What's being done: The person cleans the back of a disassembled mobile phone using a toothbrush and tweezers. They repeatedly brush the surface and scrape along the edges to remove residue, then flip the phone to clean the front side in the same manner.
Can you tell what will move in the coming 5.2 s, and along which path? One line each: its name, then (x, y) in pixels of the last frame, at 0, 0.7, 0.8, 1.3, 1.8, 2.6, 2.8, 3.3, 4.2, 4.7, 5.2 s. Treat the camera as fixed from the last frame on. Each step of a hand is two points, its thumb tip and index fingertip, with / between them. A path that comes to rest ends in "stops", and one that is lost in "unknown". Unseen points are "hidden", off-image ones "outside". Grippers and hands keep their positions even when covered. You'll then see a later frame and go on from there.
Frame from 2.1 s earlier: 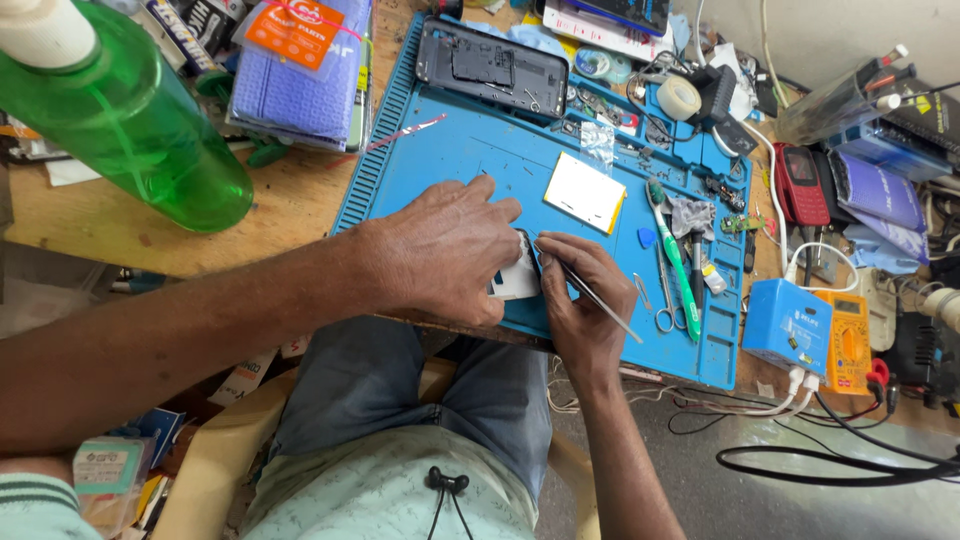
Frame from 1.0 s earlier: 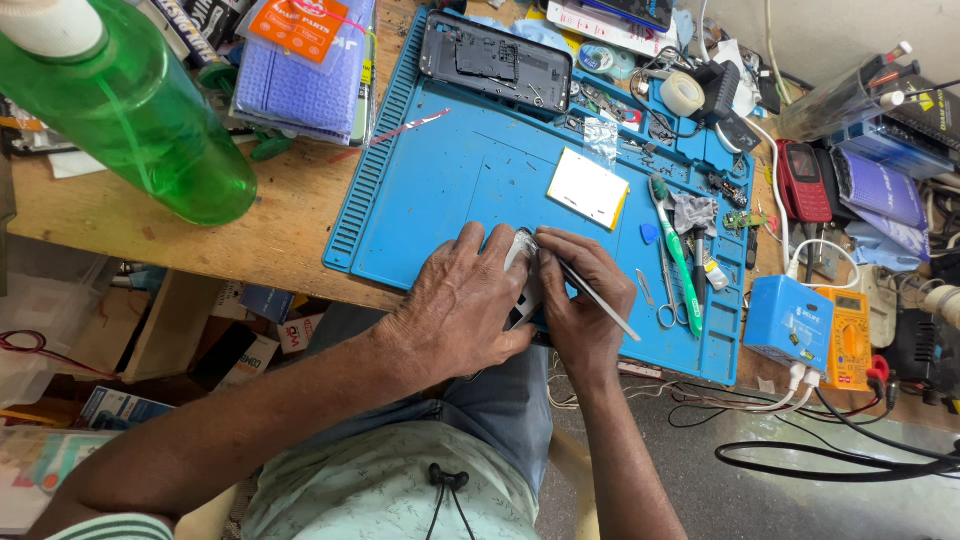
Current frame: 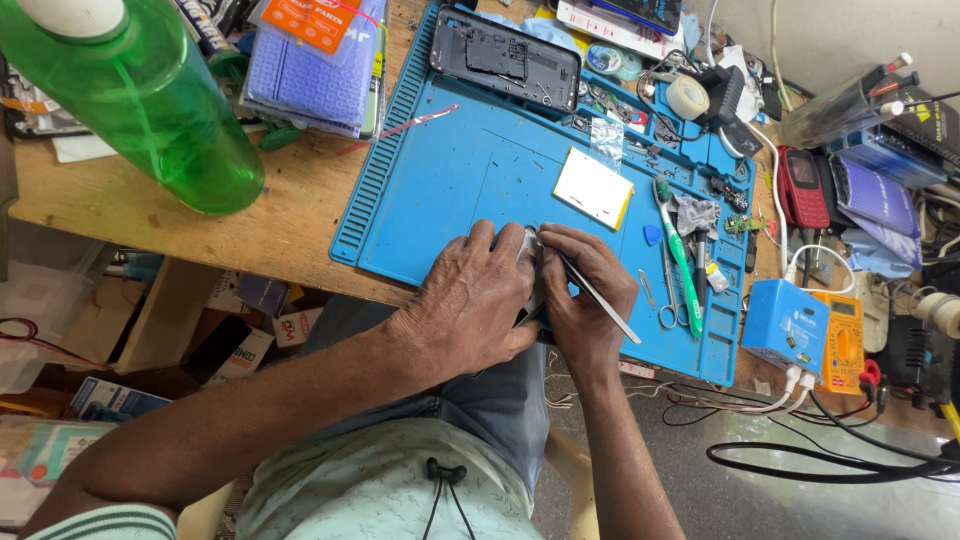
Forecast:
silver and black phone frame: (504, 297) (505, 298) (505, 297) (494, 290) (494, 290) (487, 283) (485, 282) (480, 279) (489, 258) (485, 258) (472, 262)
metal tweezers: (591, 293) (587, 297) (582, 302) (603, 290) (602, 275) (596, 253) (603, 245) (660, 257) (658, 270) stops
green and white toothbrush: (678, 258) (678, 258) (678, 258) (678, 258) (678, 258) (678, 258) (678, 258) (678, 258) (678, 258) (836, 264) (619, 289)
left hand: (526, 331)/(506, 272) (523, 328)/(506, 271) (522, 328)/(501, 280) (508, 317)/(496, 268) (505, 315)/(491, 273) (492, 311)/(480, 279) (491, 313)/(479, 279) (489, 311)/(490, 265) (490, 309)/(516, 248) (491, 304)/(512, 248) (479, 307)/(494, 259)
right hand: (547, 253)/(544, 237) (549, 256)/(546, 240) (542, 258)/(540, 242) (559, 254)/(555, 242) (553, 245)/(552, 231) (544, 235)/(544, 226) (546, 231)/(545, 219) (591, 237)/(597, 216) (703, 278)/(727, 260) (724, 273)/(730, 242) (595, 297)/(573, 262)

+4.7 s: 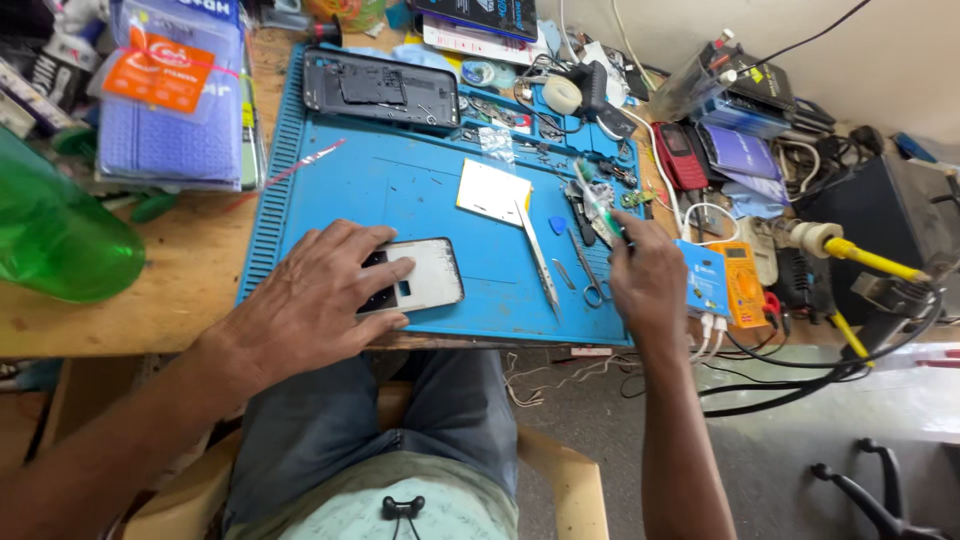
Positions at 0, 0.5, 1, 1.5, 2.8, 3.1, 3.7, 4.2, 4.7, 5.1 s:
silver and black phone frame: (387, 279) (379, 284) (375, 283) (379, 289) (374, 292) (375, 290) (376, 278) (377, 285) (375, 282) (373, 224)
green and white toothbrush: (610, 225) (481, 275) (489, 268) (484, 294) (483, 346) (484, 348) (473, 341) (464, 352) (476, 334) (515, 328)
left hand: (403, 321)/(412, 263) (393, 327)/(399, 278) (387, 327)/(397, 280) (392, 335)/(396, 285) (396, 326)/(391, 276) (397, 325)/(394, 272) (394, 327)/(397, 280) (391, 328)/(395, 275) (392, 326)/(399, 269) (400, 287)/(378, 184)
right hand: (619, 241)/(617, 212) (506, 290)/(476, 262) (523, 284)/(492, 258) (508, 325)/(485, 294) (491, 361)/(471, 309) (495, 360)/(477, 319) (496, 376)/(478, 333) (495, 381)/(476, 341) (493, 359)/(476, 325) (487, 356)/(504, 304)

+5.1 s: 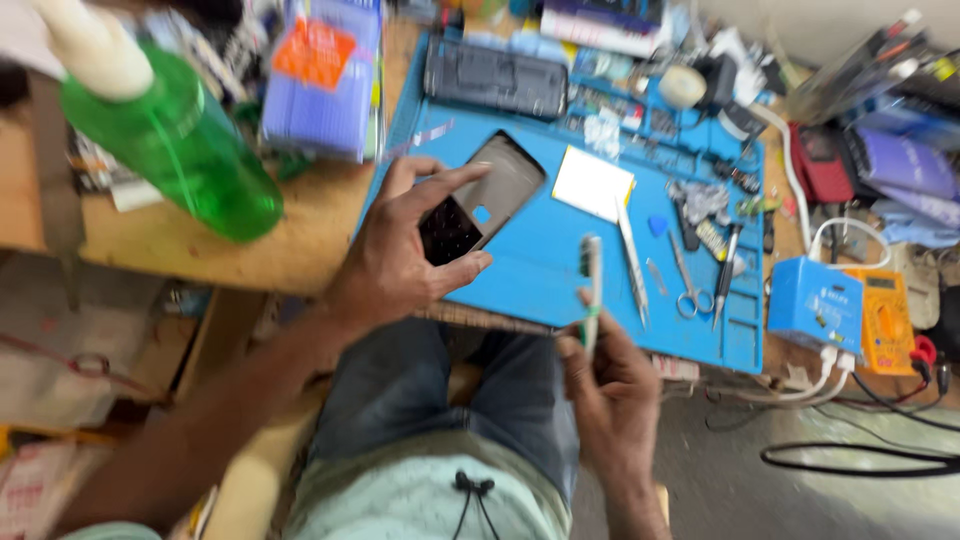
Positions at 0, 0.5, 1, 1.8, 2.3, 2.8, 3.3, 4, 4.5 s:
silver and black phone frame: (473, 206) (472, 219) (532, 278) (488, 307) (488, 307) (488, 307) (470, 274) (465, 274) (455, 277)
green and white toothbrush: (591, 312) (560, 225) (610, 231) (164, 314) (130, 326) (611, 262) (605, 270) (566, 293) (506, 261)
left hand: (489, 263)/(482, 169) (478, 264)/(453, 197) (263, 315)/(110, 227) (127, 200)/outside (130, 217)/outside (451, 358)/(464, 318) (455, 315)/(484, 282) (446, 320)/(476, 296) (445, 325)/(473, 300)
right hand: (561, 346)/(584, 299) (528, 261)/(527, 239) (588, 258)/(606, 226) (95, 285)/(102, 158) (32, 284)/(42, 138) (605, 268)/(604, 220) (590, 279)/(579, 234) (555, 292)/(525, 257) (503, 265)/(471, 232)

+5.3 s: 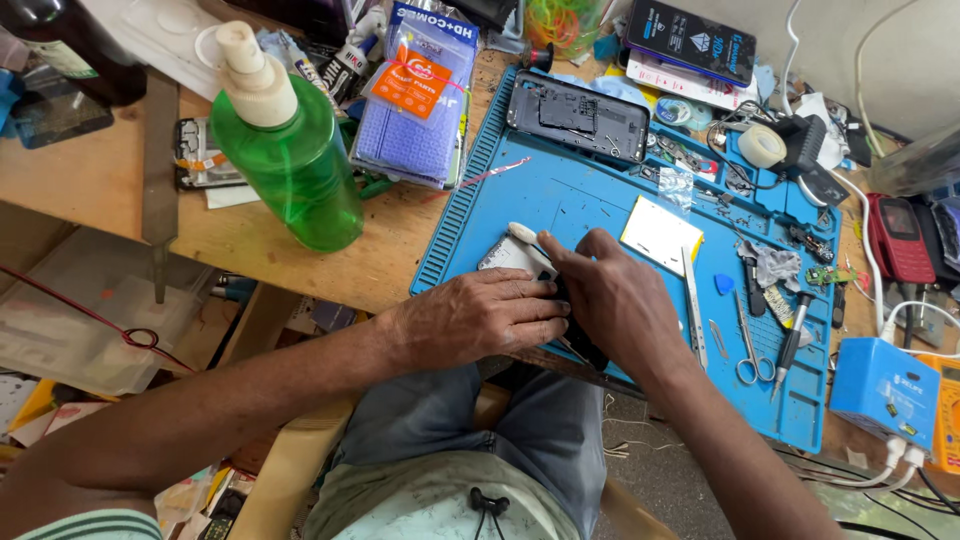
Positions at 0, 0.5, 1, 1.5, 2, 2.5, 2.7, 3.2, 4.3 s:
silver and black phone frame: (546, 300) (544, 301) (547, 300) (545, 296) (543, 296) (543, 295) (542, 292) (535, 274) (598, 263)
green and white toothbrush: (574, 273) (570, 265) (580, 273) (596, 268) (599, 291) (621, 289) (629, 294) (637, 318) (754, 359)
left hand: (530, 343)/(556, 323) (526, 340)/(554, 323) (525, 340)/(558, 321) (523, 336)/(556, 318) (524, 334)/(555, 317) (518, 335)/(550, 314) (514, 334)/(548, 315) (499, 312)/(540, 291) (564, 292)/(627, 223)
right hand: (566, 271)/(542, 238) (558, 261)/(536, 231) (570, 269)/(546, 239) (584, 273)/(564, 238) (588, 289)/(566, 256) (609, 295)/(589, 262) (613, 298)/(593, 267) (639, 326)/(618, 279) (740, 367)/(755, 320)

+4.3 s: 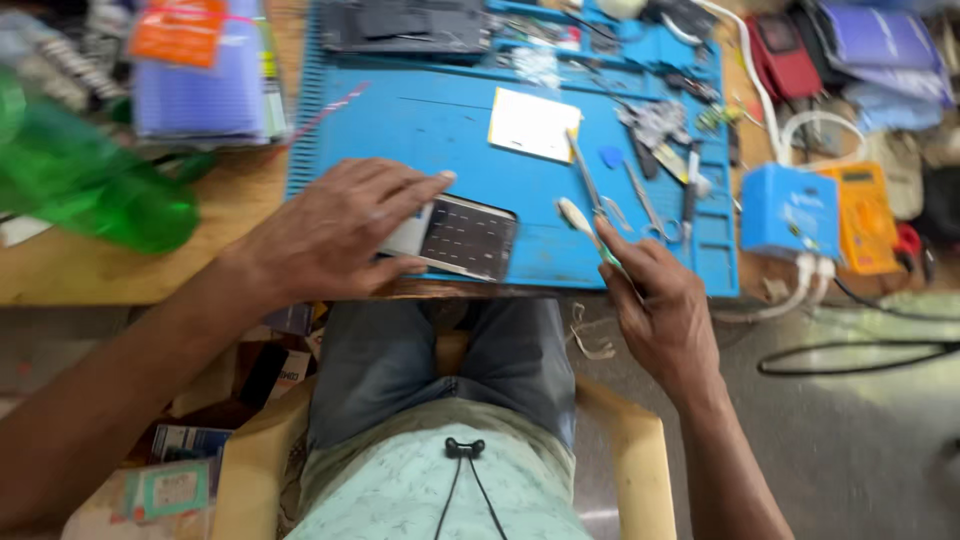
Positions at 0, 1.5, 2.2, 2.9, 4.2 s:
silver and black phone frame: (430, 233) (392, 256) (377, 254) (357, 261) (422, 240)
green and white toothbrush: (612, 261) (540, 276) (516, 256) (409, 226) (647, 171)
left hand: (415, 273)/(441, 180) (391, 294)/(393, 196) (377, 294)/(403, 259) (374, 299)/(396, 267) (396, 299)/(435, 259)
right hand: (605, 272)/(598, 224) (539, 280)/(504, 249) (517, 259)/(479, 227) (410, 226)/(371, 203) (587, 215)/(608, 201)

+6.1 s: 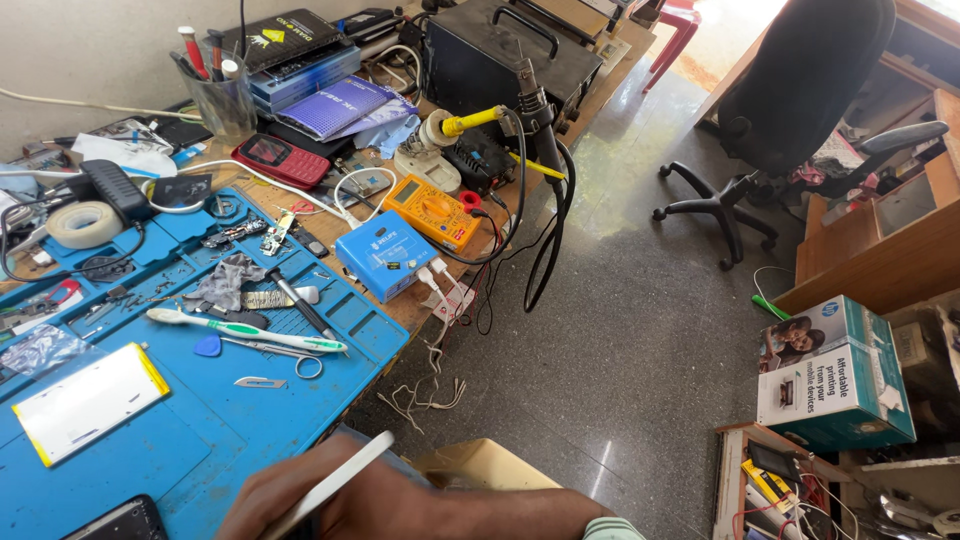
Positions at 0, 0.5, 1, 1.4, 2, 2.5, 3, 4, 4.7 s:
metal tweezers: (322, 489) (319, 498) (249, 483) (321, 394) (228, 465) (229, 461) (221, 468) (191, 475) (172, 485)
right hand: outside outside (226, 521)/(219, 505) (286, 408)/(277, 385) (191, 482)/(179, 468) (195, 478)/(188, 466) (185, 485)/(175, 472) (158, 500)/(147, 486) (139, 508)/(127, 497)

